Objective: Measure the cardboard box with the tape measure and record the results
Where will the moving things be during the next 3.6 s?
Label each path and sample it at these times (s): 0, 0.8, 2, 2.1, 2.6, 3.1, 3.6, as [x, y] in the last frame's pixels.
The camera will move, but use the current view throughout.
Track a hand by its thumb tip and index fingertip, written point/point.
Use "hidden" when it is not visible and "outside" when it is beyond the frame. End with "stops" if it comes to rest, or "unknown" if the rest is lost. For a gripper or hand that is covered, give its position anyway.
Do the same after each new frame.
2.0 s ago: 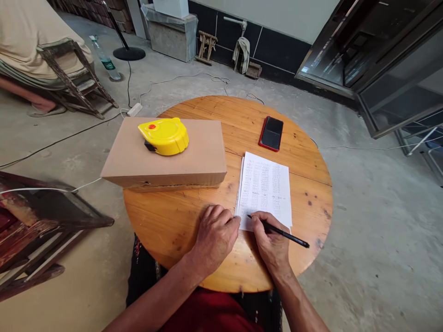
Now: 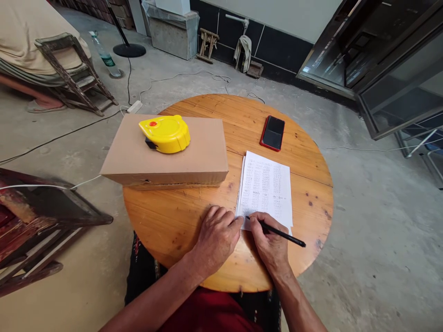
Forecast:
black pen: [276, 231] [281, 231] [279, 230] [279, 231] [276, 204] [269, 199] [269, 199]
left hand: [239, 223]/[243, 223] [238, 223]/[244, 222] [238, 223]/[244, 221] [239, 223]/[243, 221] [237, 224]/[242, 225] [237, 231]/[245, 220] [249, 235]/[258, 221]
right hand: [253, 218]/[250, 221] [257, 217]/[253, 219] [256, 217]/[252, 221] [255, 218]/[252, 222] [277, 196]/[267, 182] [290, 230]/[286, 215] [301, 230]/[298, 214]

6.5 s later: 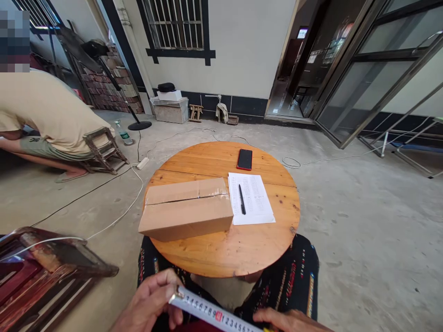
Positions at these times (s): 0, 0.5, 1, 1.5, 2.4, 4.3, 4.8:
yellow tape measure: [271, 329] [263, 262] [258, 217] [254, 184] [252, 181] hidden hidden
left hand: [178, 279]/[179, 298] [180, 268]/[180, 285] [131, 239]/[129, 233] [148, 216]/[145, 201] [150, 215]/[146, 197] [152, 215]/[149, 200] [153, 215]/[150, 200]

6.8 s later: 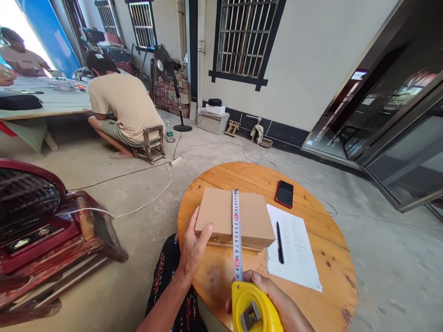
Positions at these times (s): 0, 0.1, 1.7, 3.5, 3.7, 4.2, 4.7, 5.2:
yellow tape measure: [255, 310] [255, 312] [270, 314] [227, 195] stops
brown cardboard box: [235, 219] [235, 219] [236, 210] [236, 210] [236, 210] [236, 210] [236, 210] [224, 206]
left hand: [209, 223]/[200, 207] [208, 223]/[200, 207] [232, 294]/[241, 281] unknown

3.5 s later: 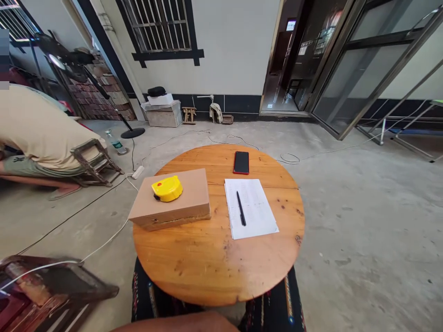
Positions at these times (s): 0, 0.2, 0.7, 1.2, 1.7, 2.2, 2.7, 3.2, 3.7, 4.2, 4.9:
black pen: [241, 208] [241, 208] [241, 208] [241, 208] [241, 208] [241, 208] [242, 208] [303, 195] [287, 217] [264, 218] [261, 222]

